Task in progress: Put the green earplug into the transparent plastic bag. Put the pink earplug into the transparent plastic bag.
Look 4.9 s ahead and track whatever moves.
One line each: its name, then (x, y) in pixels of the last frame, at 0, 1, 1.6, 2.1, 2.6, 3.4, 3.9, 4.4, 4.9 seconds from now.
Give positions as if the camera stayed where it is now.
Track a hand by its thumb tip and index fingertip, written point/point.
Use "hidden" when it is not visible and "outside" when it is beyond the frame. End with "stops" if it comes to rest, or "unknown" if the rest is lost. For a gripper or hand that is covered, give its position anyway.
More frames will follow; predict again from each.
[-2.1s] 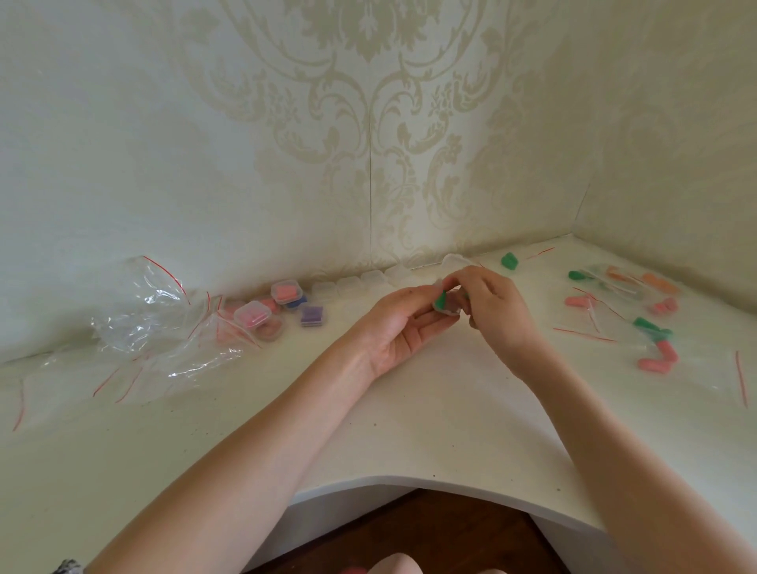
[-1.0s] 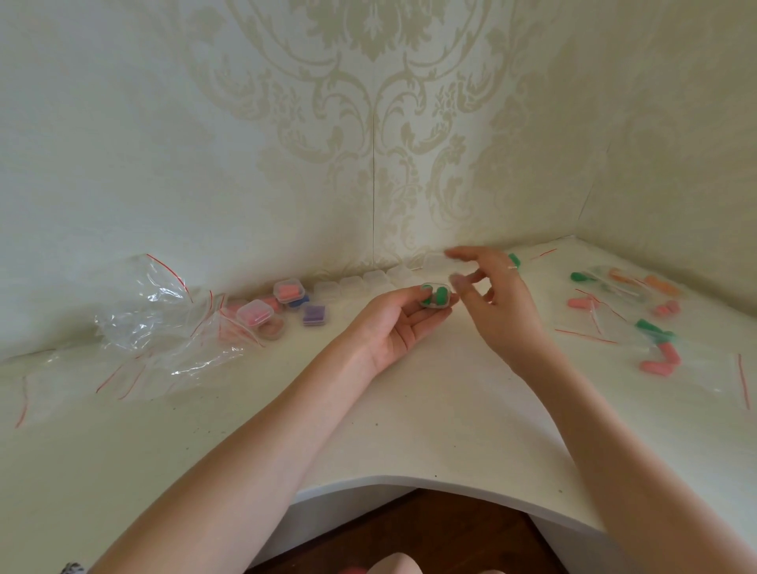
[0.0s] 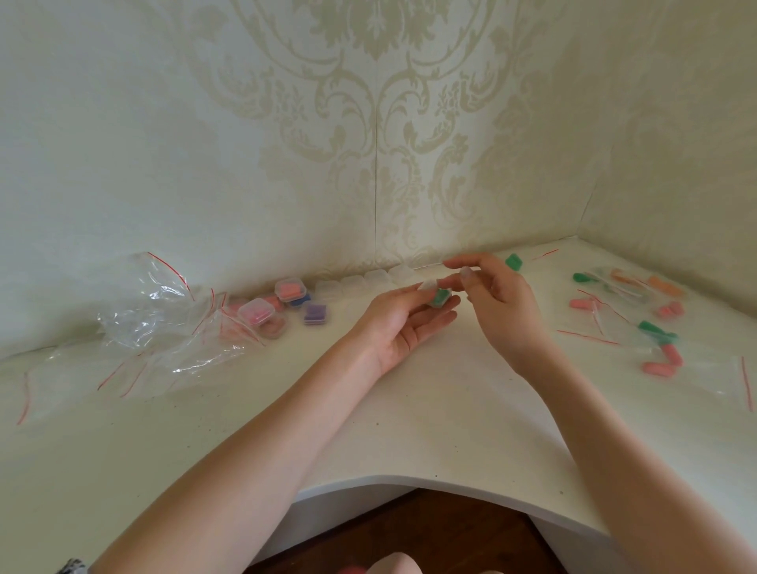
small clear plastic case: (438, 295) hidden (304, 337) stops
pair of green earplugs: (440, 297) hidden (304, 337) stops
clear zip bag for pink earplugs: (589, 317) (589, 317) (552, 265) (486, 284) (451, 282) (477, 272) (476, 294) (466, 298) (465, 285)
pair of pink earplugs: (584, 304) (584, 304) (548, 268) (470, 277) (443, 271) (475, 267) (468, 292) (462, 315) hidden
clear zip bag for green earplugs: (634, 328) (634, 328) (563, 319) (504, 312) (485, 320) (520, 307) (547, 297) stops
pair of green earplugs: (656, 333) (656, 333) (569, 330) (498, 327) (476, 342) hidden hidden (542, 303) (542, 303)
left hand: (438, 292)/(448, 288) (308, 286)/(321, 293) (476, 281)/(476, 280) (480, 288)/(476, 277) (445, 273)/(440, 267) (448, 243)/(447, 258) (478, 283)/(474, 288) (457, 277)/(458, 293) (460, 270)/(457, 299)
right hand: (466, 269)/(447, 263) (502, 286)/(480, 278) (588, 279)/(568, 257) (514, 274)/(519, 260) (459, 324)/(469, 272) (490, 269)/(484, 264) (468, 296)/(487, 301) (471, 279)/(473, 293) (468, 274)/(474, 298)

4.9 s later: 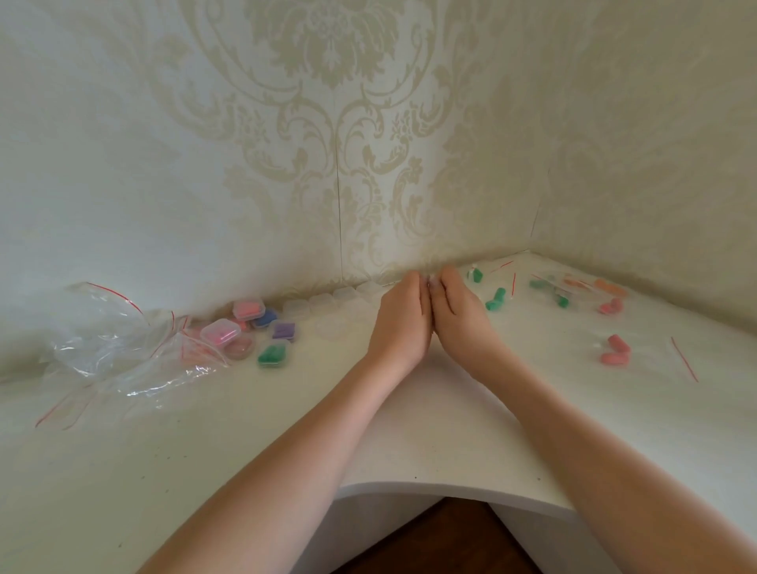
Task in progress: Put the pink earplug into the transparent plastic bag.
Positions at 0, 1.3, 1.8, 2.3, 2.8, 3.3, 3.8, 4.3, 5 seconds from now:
clear zip bag for pink earplugs: (429, 288) (454, 269) (444, 280) (435, 289) (434, 286) (441, 287) (435, 292) (437, 296) (413, 284)
pair of pink earplugs: hidden (437, 265) (426, 280) (425, 289) (431, 287) (441, 281) (441, 287) (433, 297) (445, 269)
left hand: (424, 277)/(423, 304) (405, 263)/(410, 275) (420, 276)/(419, 278) (414, 284)/(409, 281) (401, 277)/(404, 284) (410, 286)/(407, 282) (411, 295)/(420, 281) (403, 296)/(412, 277) (374, 275)/(381, 271)
right hand: (432, 280)/(439, 301) (461, 270)/(453, 242) (448, 290)/(422, 260) (416, 293)/(411, 284) (425, 287)/(419, 292) (438, 277)/(431, 279) (440, 281)/(433, 290) (429, 286)/(419, 296) (449, 265)/(439, 271)

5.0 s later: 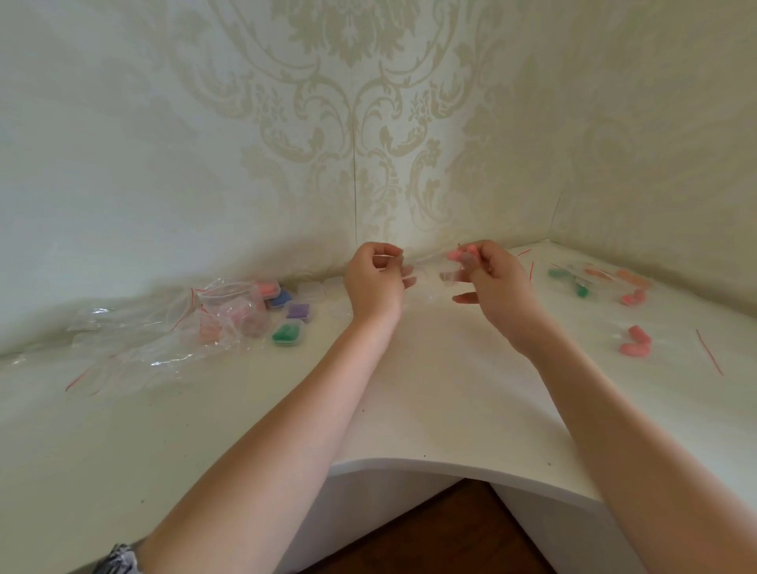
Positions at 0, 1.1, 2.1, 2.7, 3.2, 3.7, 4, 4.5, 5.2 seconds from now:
clear zip bag for pink earplugs: (428, 265) (256, 302) stops
pair of pink earplugs: (461, 253) hidden hidden hidden hidden (413, 294) (423, 300) (404, 290) (408, 294)
small clear plastic case: hidden hidden (408, 289) (398, 296) (376, 294) (416, 296) (412, 302) (410, 292) (401, 299)
left hand: (390, 259)/(396, 255) (366, 309)/(358, 298) (400, 314)/(420, 259) (417, 313)/(411, 277) (383, 295)/(388, 291) (414, 294)/(432, 299) (411, 294)/(427, 302) (410, 291)/(421, 292) (410, 296)/(420, 295)
right hand: (466, 250)/(455, 256) (456, 278)/(443, 287) (400, 293)/(412, 312) (432, 270)/(414, 293) (428, 270)/(431, 272) (419, 281)/(406, 286) (409, 292)/(414, 295) (431, 294)/(394, 282) (406, 297)/(417, 290)

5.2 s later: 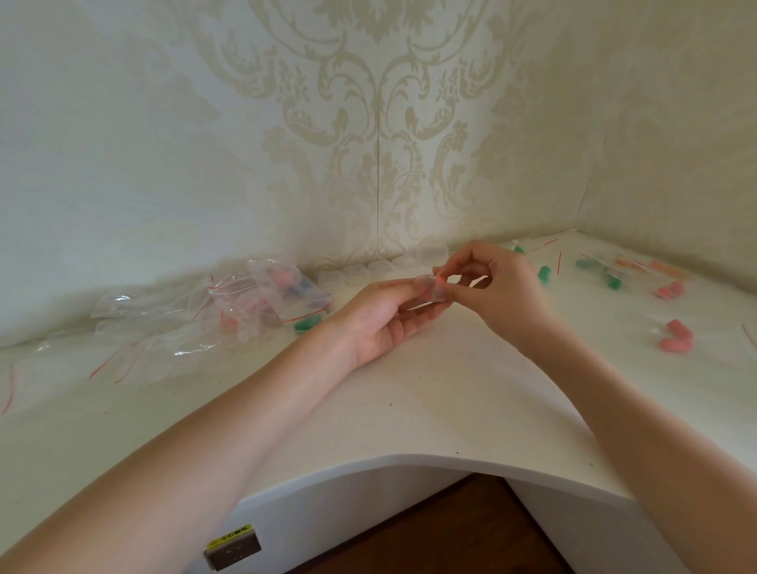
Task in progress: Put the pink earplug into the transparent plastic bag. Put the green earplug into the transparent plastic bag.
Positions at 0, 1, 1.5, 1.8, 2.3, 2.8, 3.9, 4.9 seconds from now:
clear zip bag for pink earplugs: (286, 291) (286, 291) (286, 291) (299, 299) (251, 310) (308, 329) (280, 312) (280, 312)
pair of pink earplugs: (435, 284) (409, 268) (371, 274) (349, 278) (315, 283) stops
small clear plastic case: (428, 289) (409, 267) (371, 273) (349, 277) (315, 282) stops
clear zip bag for green earplugs: (546, 267) (546, 267) (546, 267) (546, 267) (546, 267) (544, 272) (439, 304) (455, 270)
pair of green earplugs: (544, 275) (544, 275) (544, 275) (544, 275) (544, 275) (544, 275) (425, 327) (452, 244)
left hand: (435, 286)/(446, 285) (414, 265)/(401, 254) (293, 245)/(296, 240) (327, 262)/(316, 276) (266, 275)/(287, 244) (325, 249)/(332, 250) (435, 293)/(444, 294) (463, 271)/(438, 287)
right hand: (431, 287)/(444, 280) (482, 237)/(457, 249) (484, 252)/(465, 255) (477, 256)/(457, 262) (472, 261)/(454, 269) (539, 266)/(551, 237) (453, 259)/(442, 272) (442, 271)/(454, 277)

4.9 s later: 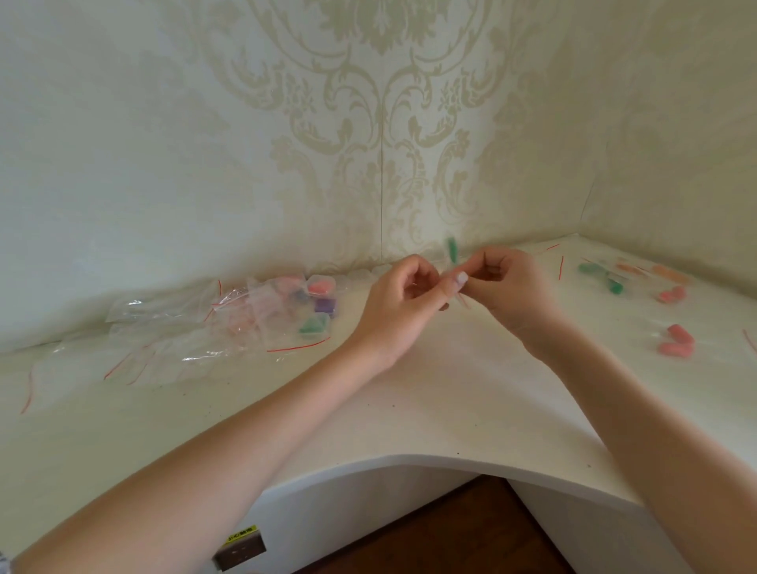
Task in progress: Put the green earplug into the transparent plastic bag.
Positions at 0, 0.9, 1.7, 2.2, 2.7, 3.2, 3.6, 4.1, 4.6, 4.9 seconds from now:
clear zip bag for green earplugs: (455, 275) (456, 306) (433, 301) (425, 297) (439, 293) (449, 275) (450, 270) (440, 283) (445, 293) (436, 289)
pair of green earplugs: (453, 250) (476, 325) hidden hidden (438, 305) (430, 266) (425, 262) (422, 280) (431, 293) (427, 296)
left hand: (464, 276)/(440, 291) (434, 282)/(446, 297) (430, 270)/(429, 287) (417, 268)/(416, 295) (421, 271)/(408, 289) (440, 262)/(422, 288) (415, 274)/(417, 275) (413, 282)/(408, 274) (420, 290)/(412, 282) (395, 288)/(393, 273)
right hand: (444, 275)/(455, 281) (436, 292)/(456, 304) (431, 287)/(439, 302) (429, 280)/(439, 290) (463, 278)/(464, 278) (446, 272)/(443, 294) (453, 285)/(435, 241) (449, 286)/(429, 282) (427, 298)/(418, 284) (422, 300)/(420, 290)

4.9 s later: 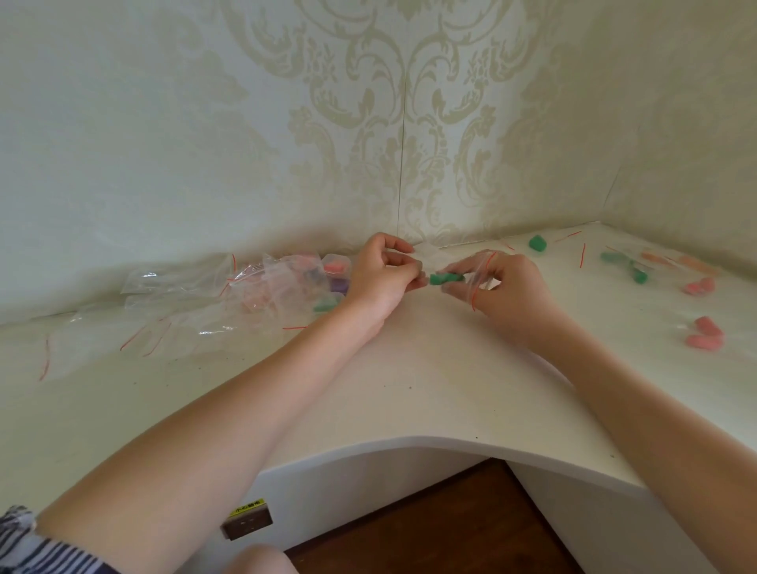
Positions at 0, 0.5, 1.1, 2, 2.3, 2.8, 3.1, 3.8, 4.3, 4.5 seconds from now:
clear zip bag for green earplugs: (455, 272) (446, 262) (311, 229) (290, 225) stops
pair of green earplugs: (446, 278) (458, 263) (511, 251) hidden hidden (487, 287) (488, 278) (488, 289) hidden hidden
small clear plastic case: hidden hidden hidden (445, 286) (462, 274) (462, 271) (465, 257) (451, 270) (465, 282) (464, 292)
left hand: (412, 270)/(410, 254) (397, 256)/(401, 246) (262, 206)/(291, 198) (448, 296)/(455, 272) (456, 296)/(468, 238) (459, 294)/(469, 239) (467, 280)/(460, 233) (461, 299)/(446, 269) (466, 298)/(451, 275) (470, 315)/(477, 297)
right hand: (440, 283)/(439, 273) (462, 267)/(455, 264) (516, 248)/(514, 248) (515, 270)/(494, 278) (448, 270)/(465, 282) (449, 274)/(473, 291) (454, 261)/(467, 254) (477, 266)/(455, 281) (484, 249)/(464, 261) (470, 258)/(457, 276)

